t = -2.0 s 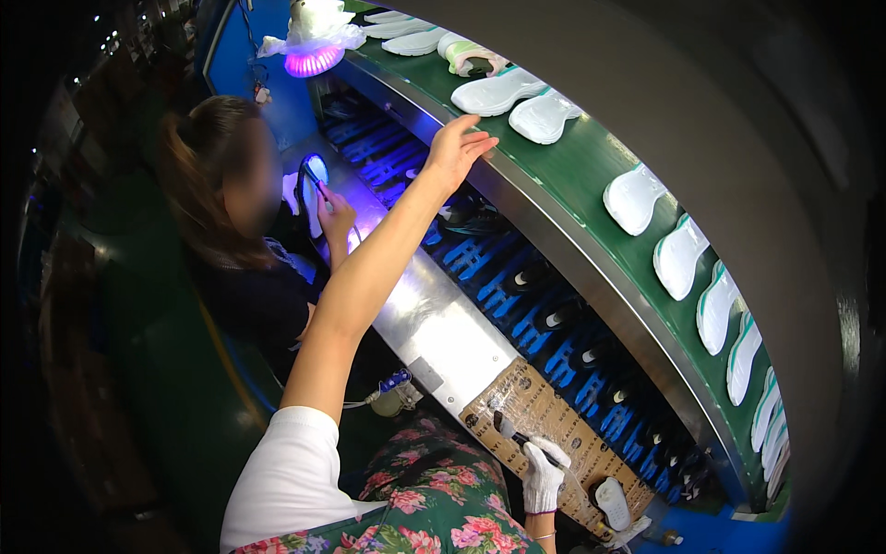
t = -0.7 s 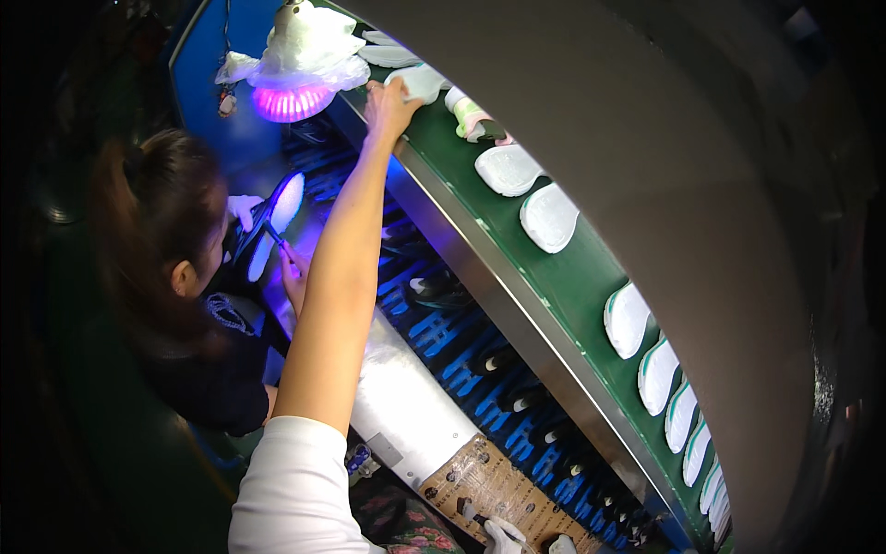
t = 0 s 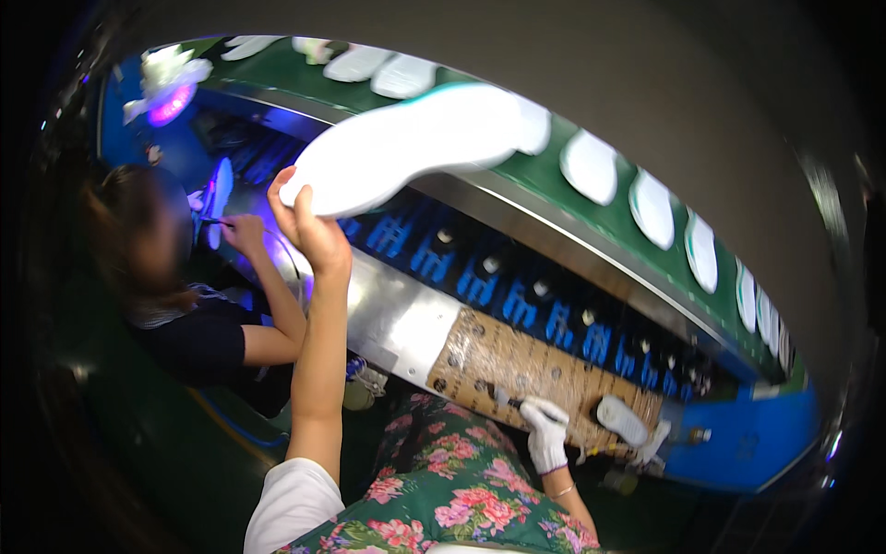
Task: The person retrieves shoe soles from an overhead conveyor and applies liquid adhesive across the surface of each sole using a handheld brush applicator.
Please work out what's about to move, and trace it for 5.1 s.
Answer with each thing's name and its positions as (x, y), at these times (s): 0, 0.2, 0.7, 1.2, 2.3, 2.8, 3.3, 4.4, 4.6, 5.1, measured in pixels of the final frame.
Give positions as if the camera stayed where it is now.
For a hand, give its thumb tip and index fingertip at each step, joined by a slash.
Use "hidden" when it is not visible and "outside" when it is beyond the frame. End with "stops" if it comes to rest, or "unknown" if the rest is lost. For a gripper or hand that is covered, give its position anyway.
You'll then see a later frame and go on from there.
white shoe sole with teal trim: (399, 144) (473, 334) (540, 442) (565, 414) (527, 386) (509, 367) (506, 349) (556, 382) (555, 395) (541, 399)
black adhesive brush with feed tube: (512, 402) (568, 400) (583, 420) (616, 388) (546, 432) (560, 421) (529, 445) (511, 445) (523, 439) (521, 443)
left hand: (305, 183)/(291, 166) (410, 253)/(416, 244) (498, 402)/(547, 430) (498, 386)/(578, 396) (484, 370)/(525, 355) (451, 350)/(543, 361) (455, 328)/(542, 363) (551, 342)/(548, 362) (562, 357)/(539, 381) (572, 381)/(525, 371)
right hand: (526, 410)/(529, 401) (575, 411)/(580, 399) (586, 434)/(593, 422) (611, 409)/(625, 402) (558, 448)/(565, 441) (554, 449)/(566, 441) (529, 471)/(538, 466) (515, 470)/(517, 466) (524, 463)/(529, 458) (527, 458)/(533, 453)

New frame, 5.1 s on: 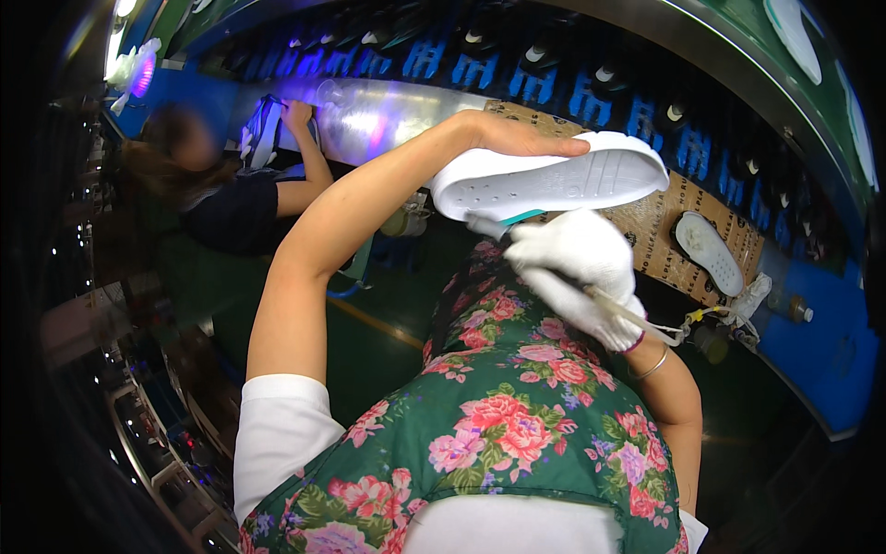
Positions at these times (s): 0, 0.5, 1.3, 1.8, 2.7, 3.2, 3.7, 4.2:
white shoe sole with teal trim: (551, 180) (551, 145) (531, 160) (541, 156) (576, 149) (561, 115) (529, 112) (491, 87)
black adhesive brush with feed tube: (509, 240) (490, 241) (559, 193) (560, 176) (601, 141) (557, 153) (539, 181) (525, 187)
left hand: (598, 155)/(560, 158) (565, 100)/(559, 124) (503, 144)/(556, 145) (473, 169)/(545, 151) (522, 159)/(603, 158) (500, 142)/(601, 131) (458, 130)/(566, 105) (423, 118)/(555, 98)
right hand: (528, 265)/(522, 254) (519, 261)/(512, 248) (580, 208)/(585, 204) (585, 209)/(586, 203) (609, 186)/(622, 161) (568, 201)/(574, 178) (561, 208)/(565, 194) (534, 231)/(529, 218)

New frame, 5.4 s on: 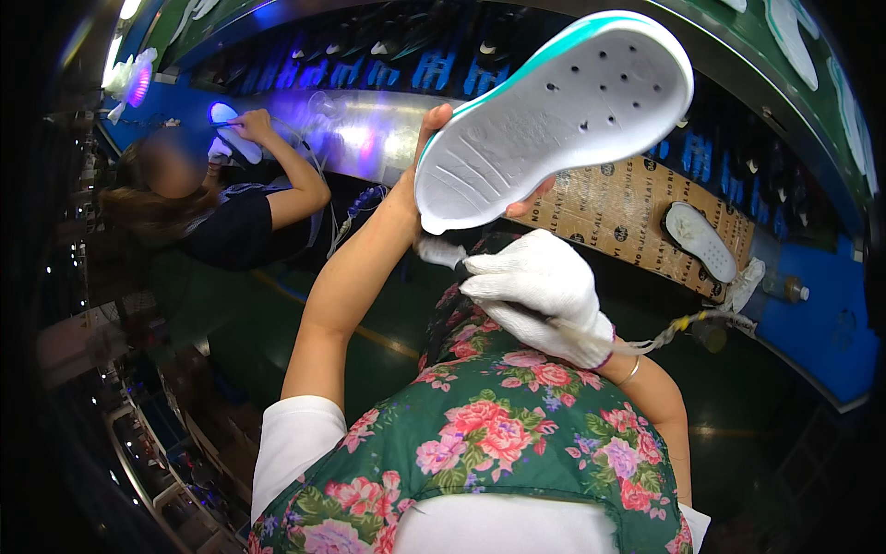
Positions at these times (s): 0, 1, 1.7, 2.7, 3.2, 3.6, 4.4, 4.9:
white shoe sole with teal trim: (551, 125) (520, 112) (410, 149) outside outside stops
white shoe sole with teal trim: outside outside outside outside outside (195, 7) (403, 129) (548, 219)
black adhesive brush with feed tube: (468, 265) (465, 256) (548, 177) (577, 184) (576, 196) (563, 205) (594, 169) (580, 194)
left hand: (434, 93)/(556, 139) (420, 95)/(535, 108) (357, 178)/(437, 141) (245, 3)/(196, 29) outside outside/(216, 5) (396, 67)/(408, 67) (497, 177)/(580, 227)
right hand: (493, 290)/(478, 278) (488, 280)/(480, 265) (565, 189)/(563, 170) (590, 188)/(594, 177) (578, 190)/(582, 180) (572, 189)/(576, 180) (606, 183)/(610, 165) (596, 212)/(601, 201)

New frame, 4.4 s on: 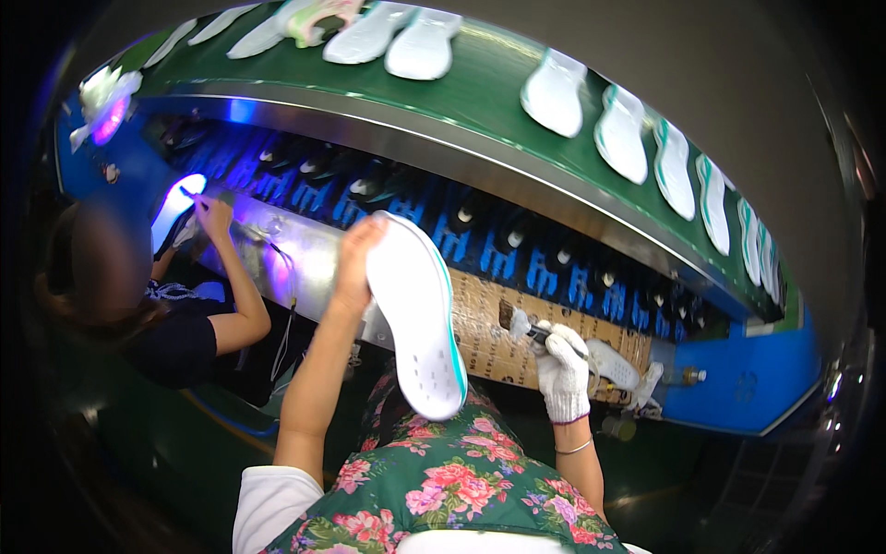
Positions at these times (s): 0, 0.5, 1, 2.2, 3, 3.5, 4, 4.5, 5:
white shoe sole with teal trim: (415, 313) (517, 382) (548, 359) (516, 330) (509, 317) (523, 314) (535, 320) (532, 359) (511, 350)
black adhesive brush with feed tube: (539, 334) (545, 365) (592, 315) (535, 356) (501, 399) (513, 381) (487, 403) (487, 423) (491, 406)
left hand: (381, 226)/(391, 228) (466, 345)/(527, 379) (488, 339)/(549, 337) (438, 306)/(496, 294) (417, 287)/(504, 320) (429, 262)/(515, 293) (480, 260)/(531, 293) (552, 327)/(515, 340) (545, 332)/(506, 325)
right hand: (548, 345)/(551, 330) (556, 376)/(559, 368) (588, 338)/(601, 330) (541, 385)/(545, 377) (510, 421)/(515, 418) (514, 407)/(523, 399) (489, 432)/(491, 428) (497, 441)/(501, 434) (498, 429)/(500, 428)

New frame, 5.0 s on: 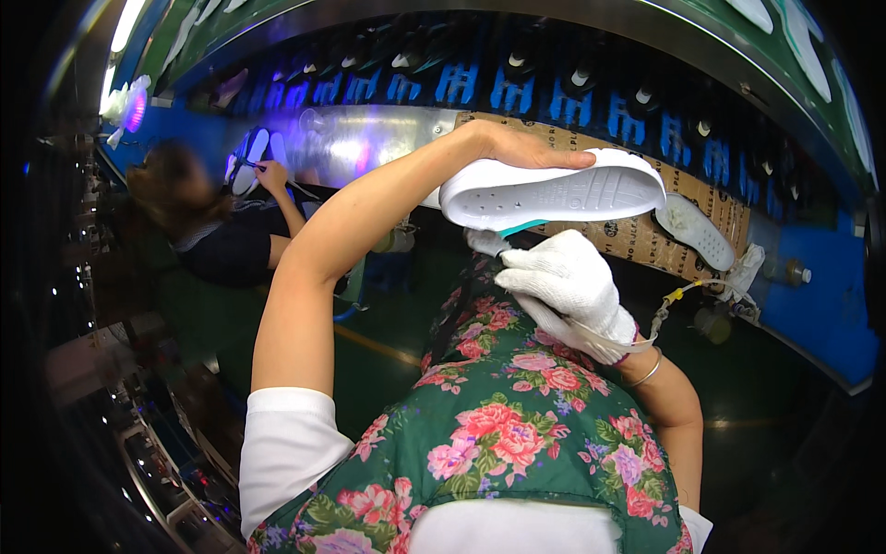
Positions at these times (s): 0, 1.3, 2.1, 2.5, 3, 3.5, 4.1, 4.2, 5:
white shoe sole with teal trim: (552, 191) (536, 168) (558, 167) (546, 151) (503, 128) (486, 117) (531, 130) (557, 141) (563, 141)
black adhesive brush with feed tube: (505, 255) (566, 203) (585, 156) (571, 157) (510, 204) (529, 214) (489, 273) (511, 239) (498, 249)
left hand: (592, 168)/(564, 171) (470, 179)/(557, 155) (506, 181)/(578, 169) (490, 160)/(564, 145) (446, 149)/(549, 134) (420, 139)/(535, 126) (426, 122)/(554, 147) (438, 123)/(557, 149) (465, 107)/(570, 144)
right hand: (521, 289)/(512, 284) (578, 229)/(583, 219) (591, 192)/(604, 176) (578, 194)/(584, 180) (523, 242)/(519, 229) (541, 249)/(539, 234) (510, 296)/(506, 287) (526, 268)/(523, 257) (517, 275)/(516, 259)

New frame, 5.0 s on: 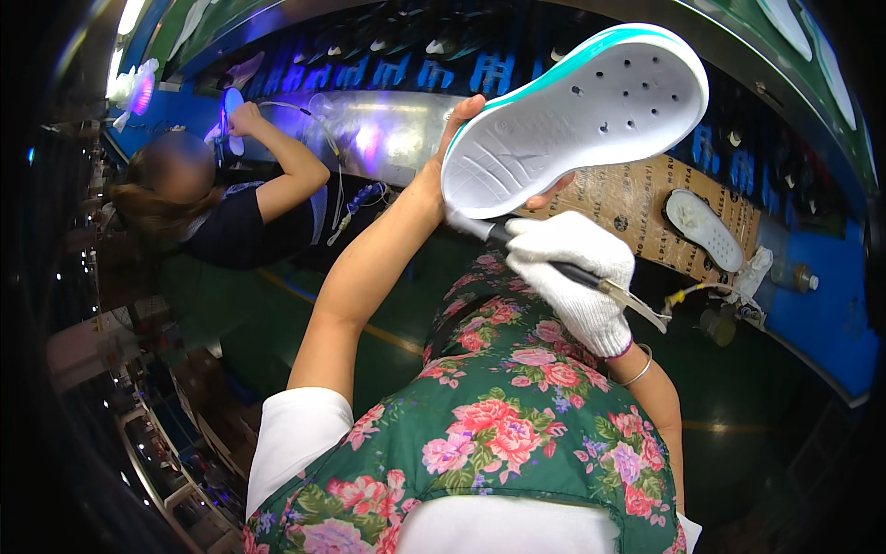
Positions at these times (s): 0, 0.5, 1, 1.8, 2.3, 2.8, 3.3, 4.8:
white shoe sole with teal trim: (572, 125) (551, 115) (533, 168) (243, 109) outside stops
white shoe sole with teal trim: outside outside outside outside outside outside outside (506, 238)
black adhesive brush with feed tube: (500, 235) (516, 243) (594, 136) (594, 154) (570, 164) (561, 167) (555, 181) (554, 174)
left hand: (469, 86)/(580, 129) (470, 100)/(560, 104) (495, 164)/(555, 159) (219, 185)/(276, 89) (234, 19)/(258, 11) outside outside (488, 193)/(567, 228)
right hand: (519, 263)/(518, 246) (533, 263)/(537, 248) (609, 151)/(605, 138) (609, 159)/(608, 140) (584, 164)/(586, 153) (574, 183)/(572, 163) (555, 156)/(556, 147) (583, 193)/(583, 163)

